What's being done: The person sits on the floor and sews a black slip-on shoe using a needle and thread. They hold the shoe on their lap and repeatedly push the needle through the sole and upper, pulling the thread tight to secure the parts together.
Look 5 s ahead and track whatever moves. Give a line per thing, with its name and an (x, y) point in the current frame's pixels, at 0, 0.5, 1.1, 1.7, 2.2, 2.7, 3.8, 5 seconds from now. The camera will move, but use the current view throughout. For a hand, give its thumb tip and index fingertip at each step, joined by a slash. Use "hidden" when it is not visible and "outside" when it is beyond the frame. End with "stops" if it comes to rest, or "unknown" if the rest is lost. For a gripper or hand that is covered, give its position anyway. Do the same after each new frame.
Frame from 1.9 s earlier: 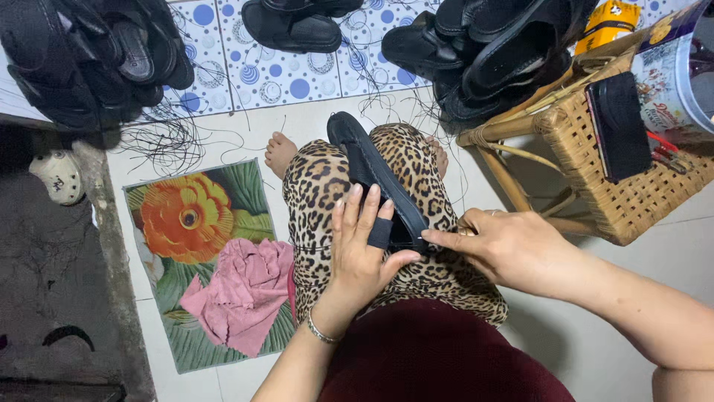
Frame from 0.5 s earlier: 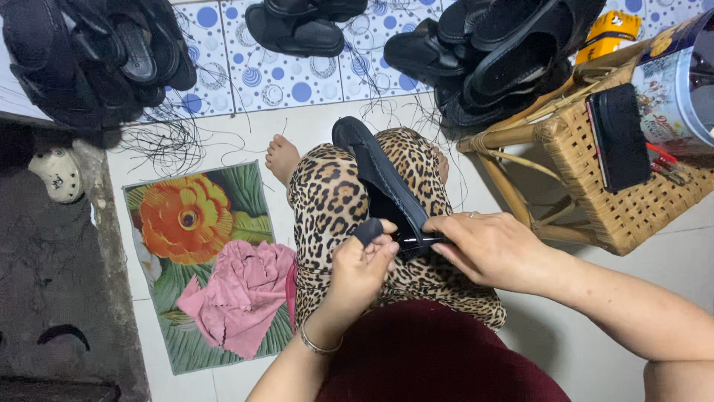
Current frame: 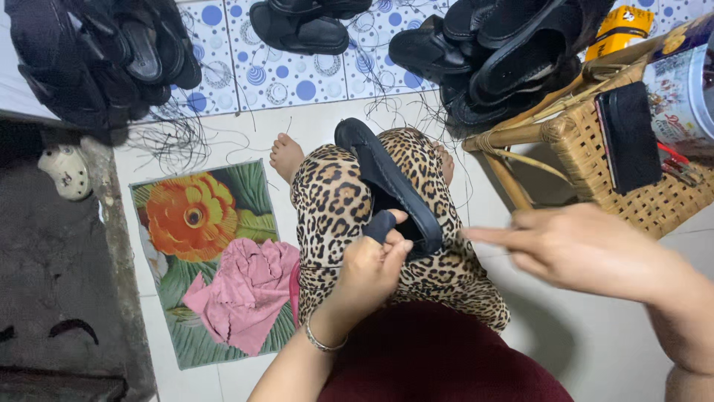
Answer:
sewing needle awl with handle: (473, 237) (478, 233) (469, 239) (461, 244) (447, 210) (457, 205) (437, 234) (432, 236)
black sewing thread: (448, 239) (426, 247) (407, 254) (363, 237) (340, 243) (389, 252) hidden (416, 243)
left hand: (406, 243)/(405, 223) (409, 239)/(383, 263) (381, 260)/(380, 272) (282, 229)/(311, 243) (249, 198)/(261, 215) (360, 269)/(365, 265) (426, 254)/(394, 198) (406, 247)/(409, 235)
right hand: (509, 255)/(462, 235) (461, 241)/(465, 267) (463, 231)/(451, 236) (441, 250)/(431, 232) (444, 197)/(439, 227) (439, 221)/(422, 190) (470, 241)/(436, 239) (478, 242)/(436, 227)

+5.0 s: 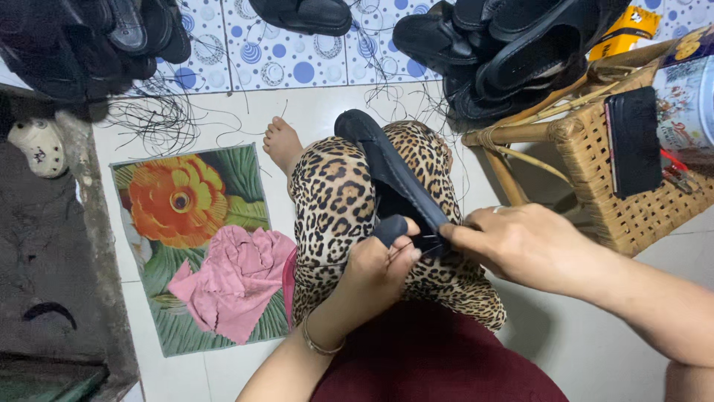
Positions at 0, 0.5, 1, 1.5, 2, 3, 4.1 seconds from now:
sewing needle awl with handle: (437, 238) (472, 227) (441, 236) (446, 235) (426, 235) (501, 233) (484, 224)
black sewing thread: (422, 245) (437, 229) (387, 242) hidden hidden (457, 232) (442, 241)
left hand: (412, 249)/(415, 236) (398, 234)/(393, 199) (326, 215)/(301, 201) (434, 254)/(400, 196) (430, 254)/(401, 200) (394, 234)/(401, 218) (403, 224)/(402, 204)
right hand: (484, 246)/(442, 229) (462, 237)/(447, 222) (470, 251)/(438, 230) (498, 243)/(442, 230) (440, 240)/(439, 233) (524, 247)/(483, 221) (469, 236)/(472, 258)

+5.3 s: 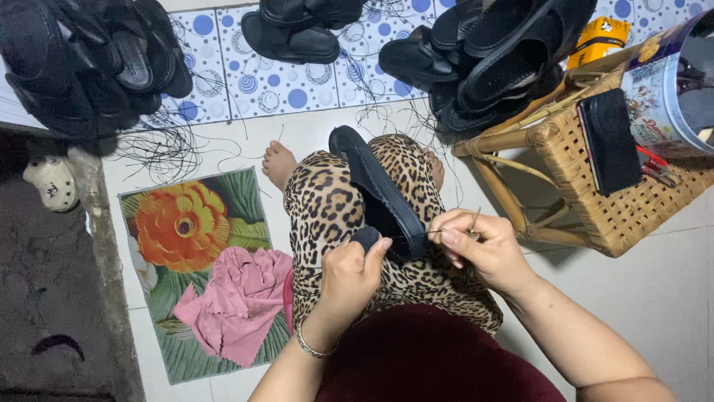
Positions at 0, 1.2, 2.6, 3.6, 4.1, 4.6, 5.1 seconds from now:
sewing needle awl with handle: (474, 226) (474, 219) (464, 240) (460, 199) (420, 231) (425, 234) (403, 235)
black sewing thread: (431, 232) (394, 255) (356, 238) (311, 264) hidden hidden hidden
left hand: (386, 245)/(368, 259) (376, 280)/(345, 295) (233, 221)/(262, 245) (219, 252)/(229, 271) (372, 244)/(334, 209) (414, 252)/(379, 200) (410, 252)/(382, 208)
right hand: (441, 234)/(439, 249) (447, 228)/(441, 210) (436, 247)/(433, 250) (455, 215)/(432, 175) (452, 238)/(415, 229) (477, 238)/(422, 230) (417, 233)/(417, 227)

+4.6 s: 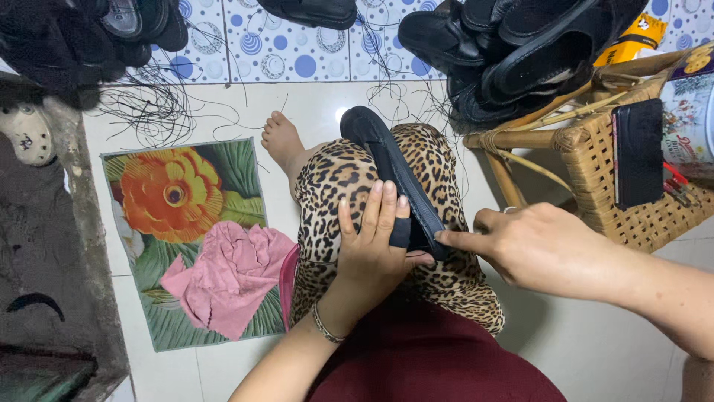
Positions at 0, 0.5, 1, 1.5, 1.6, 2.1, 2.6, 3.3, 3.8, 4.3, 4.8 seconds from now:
black slip-on shoe: (395, 180) (395, 184) (399, 186) stops
sewing needle awl with handle: (445, 239) (427, 242) (431, 244) (513, 233) (528, 221) (493, 280) (485, 270) (475, 255) (474, 203) (487, 214) (440, 246)
black sewing thread: hidden hidden (408, 244) (461, 232) (458, 235) (445, 275) (414, 273) (368, 252) (354, 249) (327, 254) hidden
left hand: (438, 263)/(403, 199) (430, 259)/(406, 209) (400, 246)/(406, 236) (393, 235)/(393, 213) (389, 234)/(393, 216) (418, 251)/(414, 248) (397, 278)/(400, 265) (293, 252)/(322, 244) (279, 211)/(308, 222) (236, 240)/(261, 253) (416, 269)/(379, 214)
right hand: (502, 251)/(443, 234) (443, 242)/(441, 234) (446, 247)/(442, 234) (546, 247)/(503, 216) (512, 246)/(484, 216) (460, 282)/(476, 301) (441, 261)/(440, 264) (455, 260)/(444, 235) (463, 212)/(457, 236) (474, 235)/(462, 186) (473, 258)/(434, 242)

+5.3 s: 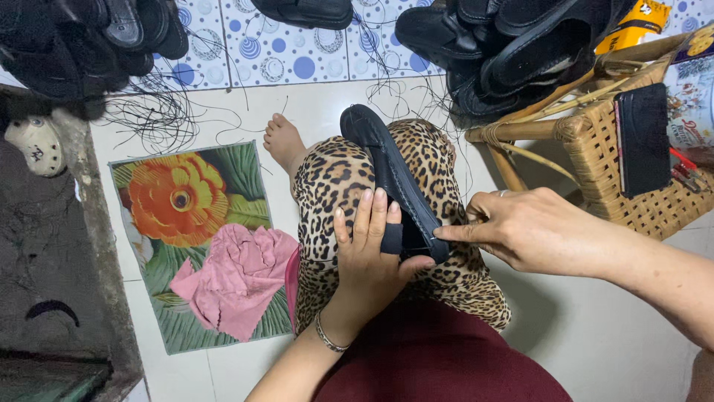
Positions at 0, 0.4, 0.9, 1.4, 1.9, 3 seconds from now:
sewing needle awl with handle: (448, 236) (449, 235) (423, 237) (430, 238) (437, 241) (469, 215)
black sewing thread: hidden hidden hidden (409, 242) (422, 245) (442, 237)
left hand: (436, 261)/(395, 207) (436, 261)/(400, 209) (436, 259)/(396, 202) (432, 280)/(409, 292) (413, 253)/(412, 247) (409, 236)/(411, 215)
right hand: (490, 240)/(434, 233) (497, 241)/(438, 232) (447, 242)/(444, 236) (449, 247)/(450, 233) (476, 253)/(443, 234) (454, 225)/(453, 241)

